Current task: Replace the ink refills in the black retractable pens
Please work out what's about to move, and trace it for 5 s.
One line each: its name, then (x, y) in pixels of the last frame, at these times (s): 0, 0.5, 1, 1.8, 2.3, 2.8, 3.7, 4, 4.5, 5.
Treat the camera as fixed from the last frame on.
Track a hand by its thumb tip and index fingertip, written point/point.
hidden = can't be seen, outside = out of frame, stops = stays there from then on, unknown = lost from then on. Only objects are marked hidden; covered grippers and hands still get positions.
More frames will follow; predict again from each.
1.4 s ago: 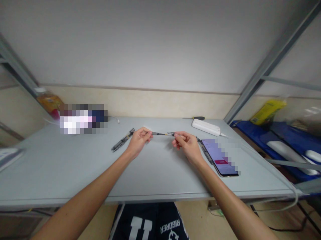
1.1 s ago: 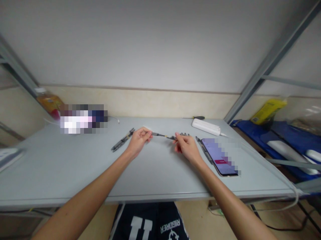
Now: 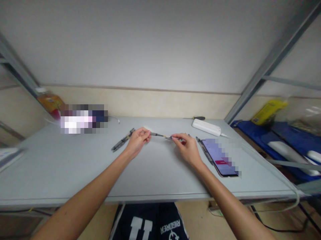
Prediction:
black retractable pen: (165, 137) (165, 137) (165, 139) (165, 141) (166, 144) (168, 140) (180, 134) stops
left hand: (152, 132)/(149, 134) (153, 132)/(149, 134) (154, 133)/(149, 136) (156, 136)/(151, 138) (156, 138)/(152, 140) (157, 136)/(153, 139) (145, 135)/(146, 134) (144, 136)/(144, 133) stops
right hand: (174, 138)/(171, 137) (173, 140)/(170, 137) (170, 142)/(170, 135) (169, 147)/(167, 140) (168, 147)/(166, 146) (170, 142)/(169, 141) (188, 115)/(188, 127) stops

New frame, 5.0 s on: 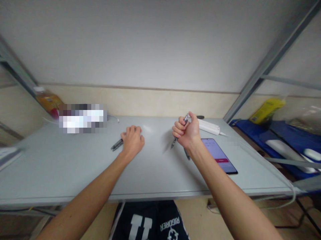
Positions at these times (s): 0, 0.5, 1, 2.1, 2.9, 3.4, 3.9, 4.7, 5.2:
black retractable pen: (180, 132) (180, 133) (178, 132) (177, 148) (182, 150) (178, 140) stops
black retractable pen: (120, 143) (120, 143) (120, 143) (119, 146) (121, 146) (140, 137) (160, 142) (164, 146) (159, 147)
left hand: (141, 135)/(141, 132) (140, 136)/(140, 132) (136, 136)/(138, 132) (135, 136)/(138, 132) (136, 136)/(140, 133) (143, 137)/(146, 135) (158, 142)/(159, 140) (159, 147)/(161, 146) (153, 146)/(154, 148)
right hand: (187, 112)/(187, 125) (186, 114)/(187, 124) (185, 114)/(180, 121) (177, 139)/(177, 137) (180, 139)/(179, 139) (177, 139)/(177, 137) (164, 142)/(163, 142) (163, 148)/(166, 157) (162, 147)/(163, 151)

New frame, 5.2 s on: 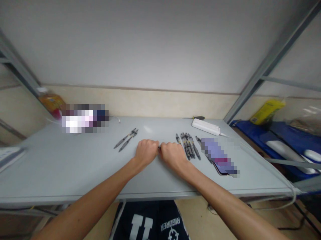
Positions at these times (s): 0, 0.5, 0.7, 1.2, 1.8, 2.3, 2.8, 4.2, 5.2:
black retractable pen: (160, 147) (157, 146) (157, 145) (166, 142) (169, 137) (168, 136) (166, 134) (153, 132) (164, 136)
left hand: (154, 147)/(155, 149) (152, 145)/(152, 147) (151, 146)/(152, 148) (159, 140)/(159, 143) (158, 135)/(157, 135) (154, 132)/(152, 135) (153, 131)/(151, 134) (143, 126)/(142, 138) (149, 128)/(147, 140)
right hand: (163, 148)/(164, 151) (158, 146)/(161, 149) (160, 146)/(161, 148) (169, 144)/(167, 145) (172, 139)/(171, 141) (173, 137)/(173, 142) (174, 136)/(174, 131) (181, 133)/(179, 133) (173, 138)/(171, 136)

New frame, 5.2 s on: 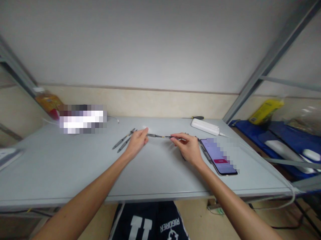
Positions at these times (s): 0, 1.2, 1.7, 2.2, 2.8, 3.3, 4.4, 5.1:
black retractable pen: (163, 137) (164, 135) (164, 137) (164, 139) (167, 141) (164, 143) (172, 137) (180, 134)
left hand: (148, 129)/(146, 141) (151, 131)/(148, 133) (151, 131)/(148, 135) (153, 132)/(147, 136) (158, 137)/(154, 139) (156, 137)/(151, 141) (164, 145)/(162, 145) (149, 137)/(149, 140)
right hand: (172, 138)/(170, 136) (172, 139)/(172, 134) (172, 142)/(169, 136) (171, 145)/(167, 139) (172, 141)/(172, 148) (168, 147)/(168, 146) (185, 118)/(180, 127) (189, 114)/(189, 120)

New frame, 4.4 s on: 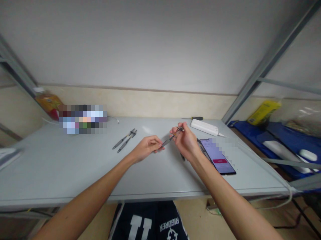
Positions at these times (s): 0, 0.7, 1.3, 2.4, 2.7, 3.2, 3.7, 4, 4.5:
black retractable pen: (172, 137) (182, 136) (181, 136) (183, 136) (184, 136) (180, 136) (171, 148) (174, 147) (181, 150)
black retractable pen: (127, 141) (127, 141) (127, 141) (127, 141) (127, 141) (127, 141) (127, 141) (127, 141) (134, 141)
left hand: (164, 145)/(162, 145) (149, 137)/(149, 140) (150, 139)/(150, 141) (150, 139)/(150, 142) (149, 139)/(150, 142) (145, 137)/(145, 135) (136, 138)/(138, 135) stops
right hand: (185, 118)/(179, 127) (188, 115)/(189, 121) (188, 114)/(186, 120) (188, 113)/(187, 120) (188, 114)/(187, 119) (184, 117)/(180, 119) (167, 137)/(168, 136) (169, 139)/(169, 134) (172, 139)/(173, 133)

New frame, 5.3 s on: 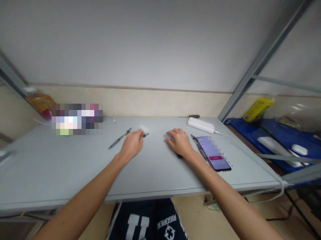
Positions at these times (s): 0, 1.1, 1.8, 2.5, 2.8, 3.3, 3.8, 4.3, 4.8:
black retractable pen: (138, 138) (161, 148) (156, 151) (157, 141) (158, 143) (160, 139) (162, 136) stops
left hand: (141, 137)/(145, 135) (157, 149)/(158, 150) (152, 146)/(152, 150) (157, 144)/(157, 142) (155, 141)/(155, 145) (155, 137)/(155, 136) (150, 133)/(149, 135) (148, 131)/(146, 134) (147, 130)/(145, 133)
right hand: (167, 139)/(167, 134) (162, 150)/(163, 152) (155, 153)/(158, 159) (163, 144)/(165, 148) (163, 145)/(165, 146) (163, 140)/(166, 142) (165, 137)/(168, 142) (167, 135)/(167, 139) (168, 138)/(168, 132)

